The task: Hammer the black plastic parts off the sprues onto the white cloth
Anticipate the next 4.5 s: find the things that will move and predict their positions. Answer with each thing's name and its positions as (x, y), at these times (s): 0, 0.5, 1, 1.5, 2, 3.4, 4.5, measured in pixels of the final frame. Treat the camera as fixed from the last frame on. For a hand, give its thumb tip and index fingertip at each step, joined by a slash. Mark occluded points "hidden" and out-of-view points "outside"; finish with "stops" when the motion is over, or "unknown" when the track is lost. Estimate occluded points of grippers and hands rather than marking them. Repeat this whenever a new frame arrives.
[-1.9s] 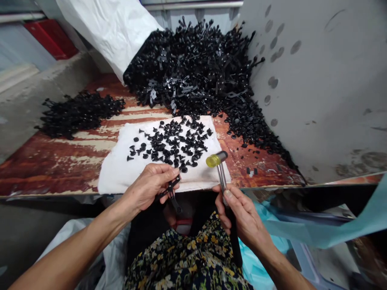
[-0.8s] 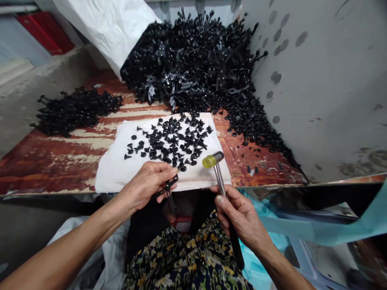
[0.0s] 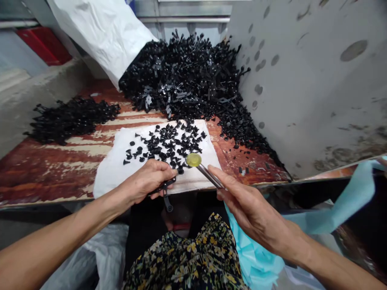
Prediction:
small mallet with yellow tip: (212, 178) (200, 175) (198, 171) (214, 169) (198, 180) (196, 184) (175, 168)
black plastic lattice piece: (164, 186) (161, 187) (162, 186) (162, 190) (167, 201) (139, 179) (141, 180)
left hand: (181, 172)/(173, 182) (184, 177)/(172, 184) (179, 175)/(169, 185) (179, 178)/(170, 189) (155, 191)/(153, 177) (156, 169)/(151, 177) (154, 173)/(150, 177)
right hand: (222, 193)/(207, 165) (218, 194)/(196, 169) (214, 191)/(192, 169) (215, 178)/(201, 167) (188, 187)/(192, 191) (189, 189)/(192, 198) (192, 186)/(170, 164)

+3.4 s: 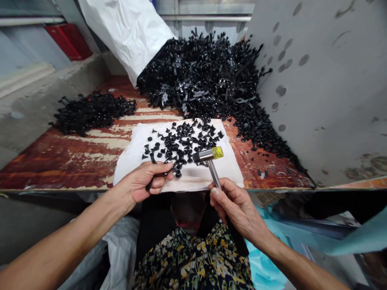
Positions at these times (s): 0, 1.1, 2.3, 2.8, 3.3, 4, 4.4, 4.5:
small mallet with yellow tip: (216, 182) (194, 165) (204, 160) (209, 175) (227, 181) (225, 184) (225, 182) (224, 179)
black plastic lattice piece: (158, 174) (160, 174) (161, 174) (169, 193) (180, 184) stops
left hand: (174, 165)/(170, 172) (171, 169)/(170, 172) (167, 161)/(164, 170) (185, 175)/(173, 185) (189, 168)/(180, 180) (192, 167)/(181, 179) (186, 167)/(177, 177) (185, 167)/(176, 177)
right hand: (211, 187)/(212, 196) (211, 184)/(190, 160) (215, 176)/(198, 153) (223, 191)/(203, 168) (233, 191)/(219, 168) (231, 193)/(216, 171) (231, 191)/(216, 168) (231, 190)/(215, 166)

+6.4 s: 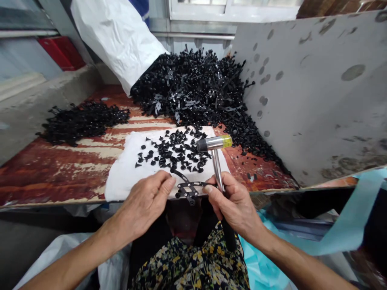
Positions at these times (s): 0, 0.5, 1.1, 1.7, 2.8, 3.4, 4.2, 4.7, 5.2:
small mallet with yellow tip: (220, 180) (223, 177) (223, 178) (222, 177) (221, 178) (208, 167) (202, 167) (233, 180) (230, 174)
black plastic lattice piece: (188, 189) (179, 179) (178, 178) (178, 177) (176, 176) (174, 177) (174, 178) (149, 171) hidden
left hand: (178, 176)/(172, 188) (184, 170)/(175, 182) (185, 169)/(174, 181) (187, 168)/(172, 182) (185, 172)/(169, 180) (184, 173)/(170, 178) (185, 173)/(169, 181) (166, 161)/(157, 170) (142, 94)/(141, 98)
right hand: (205, 186)/(208, 188) (217, 181)/(214, 185) (219, 182)/(216, 189) (219, 183)/(217, 190) (218, 184)/(218, 193) (216, 179)/(201, 157) (217, 182)/(197, 164) (229, 169)/(226, 158) (230, 170)/(227, 161)

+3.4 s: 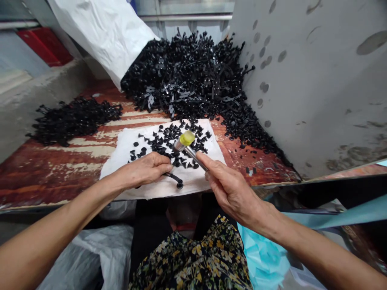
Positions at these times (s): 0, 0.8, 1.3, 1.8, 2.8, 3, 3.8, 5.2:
small mallet with yellow tip: (201, 164) (195, 164) (229, 176) (226, 169) (241, 166) (234, 170) (216, 197) (197, 177)
black plastic lattice piece: (166, 175) (166, 176) (136, 171) hidden hidden hidden hidden hidden
black plastic lattice piece: hidden hidden hidden hidden (199, 136) (195, 179) (186, 189) (157, 181)
left hand: (177, 171)/(162, 176) (177, 170)/(161, 179) (153, 159)/(147, 169) (129, 88)/(129, 92) (197, 138)/(190, 144) (191, 183)/(188, 187) (191, 191)/(190, 196) (169, 167)/(162, 182)
right hand: (210, 176)/(193, 153) (211, 179)/(190, 160) (224, 165)/(222, 152) (225, 165)/(223, 155) (230, 159)/(223, 166) (217, 164)/(218, 167) (200, 194)/(202, 201) (202, 188)/(189, 164)

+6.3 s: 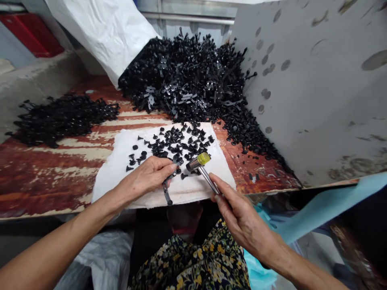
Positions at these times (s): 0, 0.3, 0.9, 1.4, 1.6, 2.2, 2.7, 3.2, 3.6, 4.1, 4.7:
small mallet with yellow tip: (213, 186) (207, 190) (205, 182) (184, 178) (194, 183) (198, 177) (199, 172) (197, 163) (197, 163) (202, 174) (212, 188)
black plastic lattice piece: (169, 177) (164, 173) (156, 176) (147, 195) (143, 195) (146, 178) (152, 180) (156, 176) (159, 172) (151, 186) (156, 188)
left hand: (183, 167)/(167, 181) (178, 165)/(166, 179) (170, 166)/(157, 182) (161, 177)/(162, 189) (157, 176)/(159, 186) (164, 162)/(160, 173) (168, 166)/(165, 176) (173, 160)/(166, 173) (175, 159)/(166, 168) (170, 173)/(157, 187) (173, 175)/(159, 189)
right hand: (218, 198)/(207, 172) (213, 205)/(202, 178) (207, 192)/(197, 169) (196, 192)/(177, 167) (204, 198)/(187, 173) (203, 189)/(189, 165) (207, 183)/(193, 161) (209, 179)/(194, 154) (206, 175)/(190, 154) (212, 186)/(195, 164) (216, 198)/(205, 176)

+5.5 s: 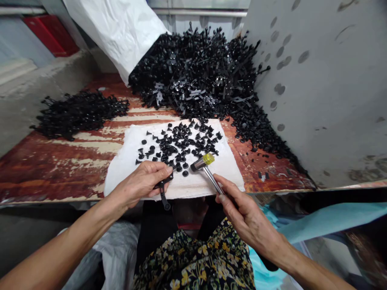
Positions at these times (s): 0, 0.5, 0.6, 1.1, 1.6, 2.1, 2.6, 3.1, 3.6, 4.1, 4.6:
small mallet with yellow tip: (217, 187) (215, 181) (212, 179) (200, 176) (216, 172) (221, 180) (224, 186) (223, 187) (222, 189) (222, 189) (221, 185)
black plastic lattice piece: (164, 181) (163, 182) (163, 179) (160, 178) (160, 180) (170, 196) (176, 189) (177, 189) (176, 188) (177, 188) (174, 186)
left hand: (184, 173)/(167, 182) (182, 172)/(166, 182) (182, 171)/(167, 181) (178, 173)/(164, 179) (178, 173)/(163, 179) (187, 186)/(173, 198) (192, 181)/(175, 192) (192, 180)/(175, 194) (192, 179)/(175, 193) (195, 180)/(175, 192) (200, 183)/(175, 187)
right hand: (221, 196)/(210, 174) (221, 194)/(208, 169) (219, 192)/(204, 166) (215, 191)/(197, 164) (219, 189)/(203, 157) unknown

